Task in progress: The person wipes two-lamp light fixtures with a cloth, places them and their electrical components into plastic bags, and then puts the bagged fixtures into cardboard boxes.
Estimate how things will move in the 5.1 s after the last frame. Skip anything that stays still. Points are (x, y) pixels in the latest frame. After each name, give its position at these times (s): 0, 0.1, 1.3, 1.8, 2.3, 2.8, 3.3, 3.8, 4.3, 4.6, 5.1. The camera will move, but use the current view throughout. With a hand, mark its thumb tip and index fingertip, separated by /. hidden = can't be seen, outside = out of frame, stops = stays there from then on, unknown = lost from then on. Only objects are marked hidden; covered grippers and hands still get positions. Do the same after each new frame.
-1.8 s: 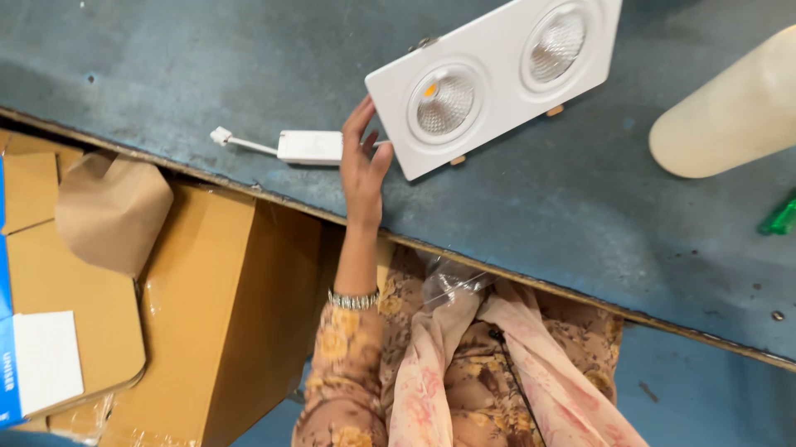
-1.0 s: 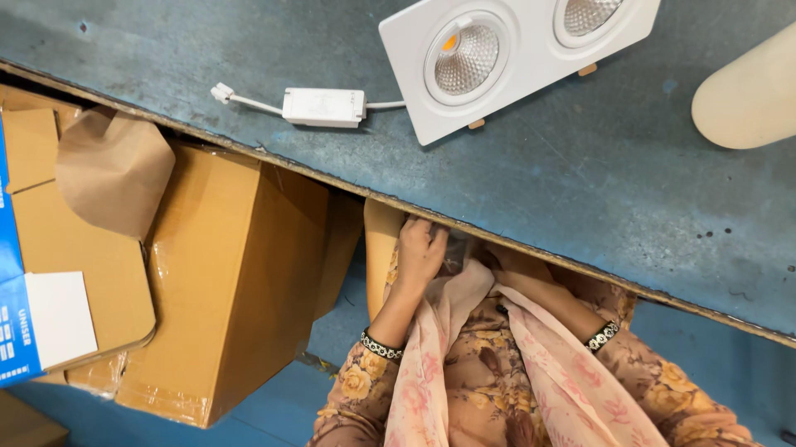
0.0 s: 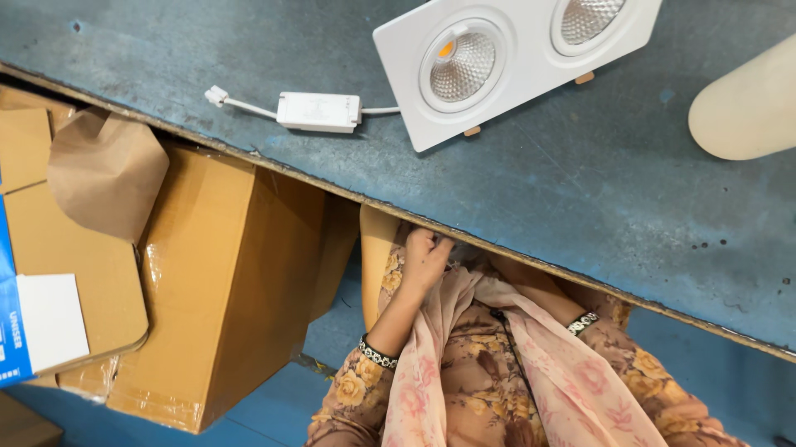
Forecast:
clear plastic bag: (464, 256) (466, 256) (496, 301) (538, 231) (538, 205) (615, 219) (608, 190) (571, 205) (560, 158) (537, 178) (613, 202)
left hand: (451, 235)/(449, 235) (449, 235)/(451, 232) (416, 268)/(442, 236) (483, 256)/(485, 216) (469, 198)/(481, 157) (548, 348)/(563, 314) (543, 282)/(542, 241) (419, 218)/(429, 214) (506, 256)/(509, 238) (580, 308)/(601, 293) (630, 414)/(640, 400)
right hand: (490, 255)/(488, 240) (489, 255)/(487, 240) (593, 298)/(589, 309) (644, 216)/(621, 222) (596, 225)/(591, 204) (684, 175)/(672, 175) (696, 177)/(679, 165) (724, 165)/(715, 164) (539, 287)/(530, 265) (495, 206)/(536, 131) (500, 173)/(600, 57)

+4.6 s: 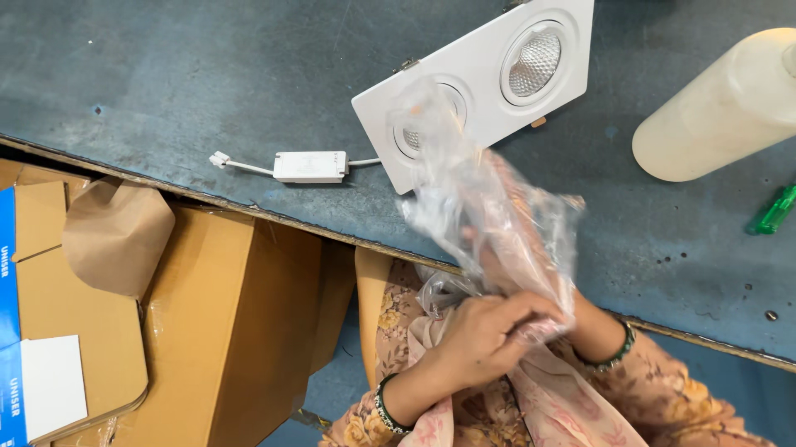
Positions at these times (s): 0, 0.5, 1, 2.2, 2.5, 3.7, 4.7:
clear plastic bag: (491, 217) (559, 234) (511, 224) (515, 249) (471, 232) (445, 200) (355, 236)
left hand: (541, 329)/(557, 315) (606, 431)/(615, 418) (571, 371)/(589, 358) (379, 223)/(376, 222) (323, 216)/(322, 217) (281, 220)/(296, 228) (389, 307)/(351, 254)
right hand: (462, 243)/(487, 178) (463, 214)/(531, 117) (475, 246)/(485, 182) (520, 266)/(534, 198) (571, 258)/(598, 192) (565, 265)/(554, 258) (465, 273)/(456, 261)

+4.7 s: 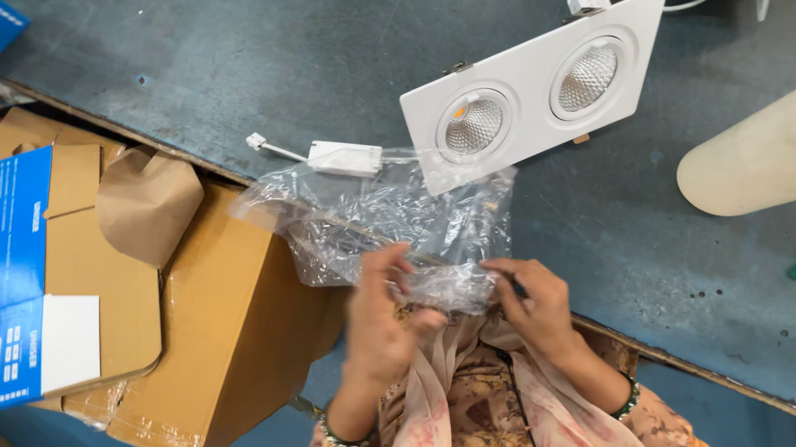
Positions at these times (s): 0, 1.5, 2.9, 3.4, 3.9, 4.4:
white two-lamp light fixture: (529, 99) (538, 95) (558, 199) (594, 199) (551, 217) (556, 214)
clear plastic bag: (392, 230) (252, 302) (125, 113) (267, 116) outside (407, 31)
white driver box with cable: (345, 158) (345, 158) (345, 158) (393, 148) (531, 77) (577, 93)
left hand: (421, 306)/(387, 248) (140, 334)/(157, 325) (146, 164)/(143, 143) (382, 149)/(379, 151) (475, 3)/outside (442, 92)/(439, 85)
right hand: (495, 281)/(488, 268) (643, 24)/(648, 31) (649, 254)/(669, 243) (702, 269)/(716, 254) (654, 281)/(672, 270) (651, 285)/(657, 254)

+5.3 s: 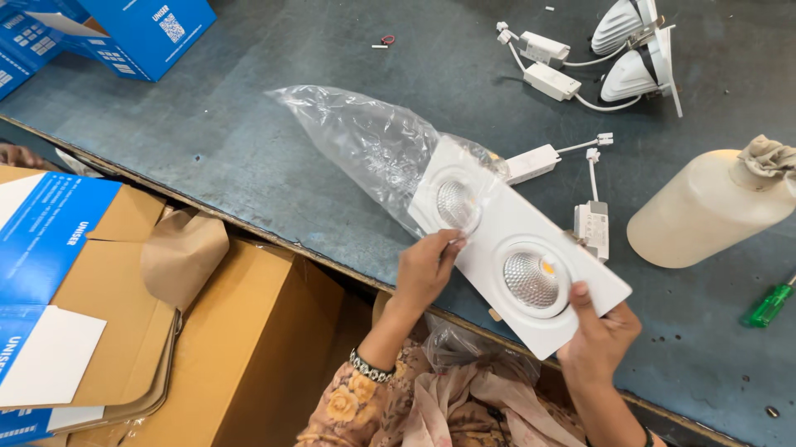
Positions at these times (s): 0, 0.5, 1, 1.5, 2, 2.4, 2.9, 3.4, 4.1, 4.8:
white two-lamp light fixture: (506, 243) (514, 236) (485, 226) (435, 252) (430, 256) (438, 256) (434, 250) (441, 252) (473, 270) (445, 251)
clear plastic bag: (379, 151) (380, 132) (354, 189) (316, 226) (314, 222) (323, 219) stops
white driver box with cable: (530, 164) (530, 164) (530, 164) (530, 164) (530, 164) (490, 169) (495, 166) (435, 228) (434, 220) (433, 212)
white driver box with cable: (592, 230) (592, 230) (592, 230) (592, 230) (592, 230) (592, 230) (592, 230) (592, 230) (566, 211) (467, 199)
left hand: (458, 237)/(457, 229) (480, 234)/(486, 223) (467, 247)/(471, 246) (396, 257)/(358, 215) (363, 205)/(356, 196) (496, 192)/(494, 165) (473, 190)/(493, 156) (403, 251)/(433, 241) (581, 211)/(600, 224) (443, 245)/(448, 202)
right hand: (577, 284)/(582, 262) (598, 283)/(599, 261) (536, 286)/(544, 262) (467, 339)/(449, 322) (479, 341)/(449, 326) (487, 341)/(454, 325) (488, 336)/(456, 319) (489, 334)/(458, 319) stops

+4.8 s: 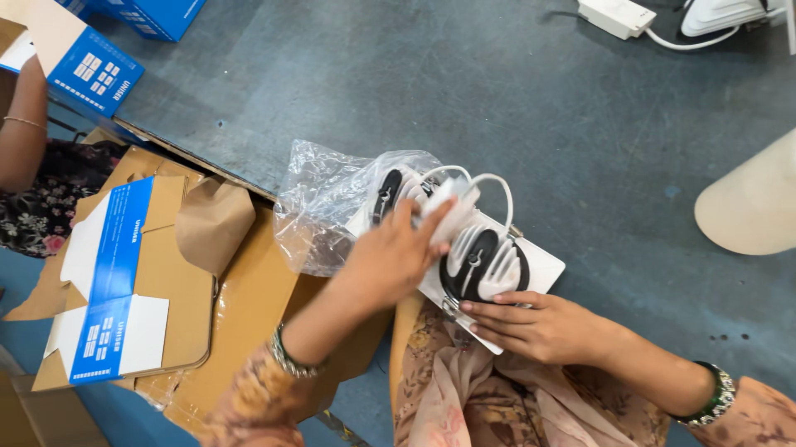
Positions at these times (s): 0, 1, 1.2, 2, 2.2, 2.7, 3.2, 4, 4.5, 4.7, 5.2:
white two-lamp light fixture: (454, 242) (438, 217) (456, 220) (457, 222) (454, 223) (453, 226) (466, 219) (468, 212) stops
clear plastic bag: (336, 205) (336, 205) (336, 205) (338, 208) (342, 210) (331, 154) (356, 134) (367, 136) (365, 137) (368, 134) (371, 131)
white driver box with cable: (435, 202) (436, 209) (435, 205) (433, 214) (433, 214) (433, 214) (433, 214) (422, 214) (365, 258) stops
white driver box with cable: (453, 211) (412, 199) (411, 193) (408, 209) (408, 209) (408, 209) (408, 209) (398, 208) (354, 239) stops
left hand: (447, 240)/(452, 191) (431, 239)/(418, 194) (424, 228)/(423, 189) (385, 145)/(395, 135) (401, 138)/(400, 131) (472, 146)/(465, 138) (471, 165)/(469, 125) (434, 223)/(433, 200) (413, 186)/(398, 170) (399, 174)/(393, 171) (418, 206)/(402, 188)
right hand: (506, 334)/(471, 319) (558, 260)/(528, 248) (549, 249)/(524, 246) (549, 249)/(523, 237) (546, 251)/(521, 242) (540, 259)/(516, 249) (551, 254)/(522, 240) (556, 249)/(530, 234) (559, 251)/(533, 236) unknown

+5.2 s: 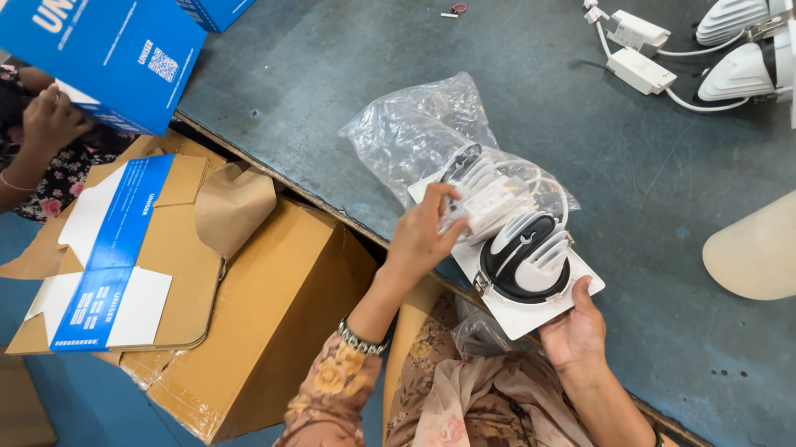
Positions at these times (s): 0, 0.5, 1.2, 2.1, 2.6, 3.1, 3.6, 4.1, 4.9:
white two-lamp light fixture: (501, 231) (502, 230) (507, 228) (505, 226) (503, 227) (501, 229) (502, 225) (476, 244) (467, 247)
clear plastic bag: (429, 143) (423, 147) (434, 161) (434, 156) (431, 156) (430, 157) (429, 153) (400, 171) (393, 157)
left hand: (459, 218)/(446, 199) (405, 246)/(410, 246) (419, 231)/(407, 223) (439, 266)/(429, 248) (442, 255)/(442, 248) (426, 262)/(430, 252) (445, 265)/(445, 256) (464, 237)/(453, 216) (522, 204)/(540, 178)
right hand: (588, 277)/(561, 261) (588, 276)/(562, 260) (589, 275)/(565, 258) (590, 273)/(565, 258) (587, 277)/(563, 262) (587, 277)/(564, 261) (578, 277)/(555, 263) (541, 291)/(516, 276) (527, 294)/(506, 284)

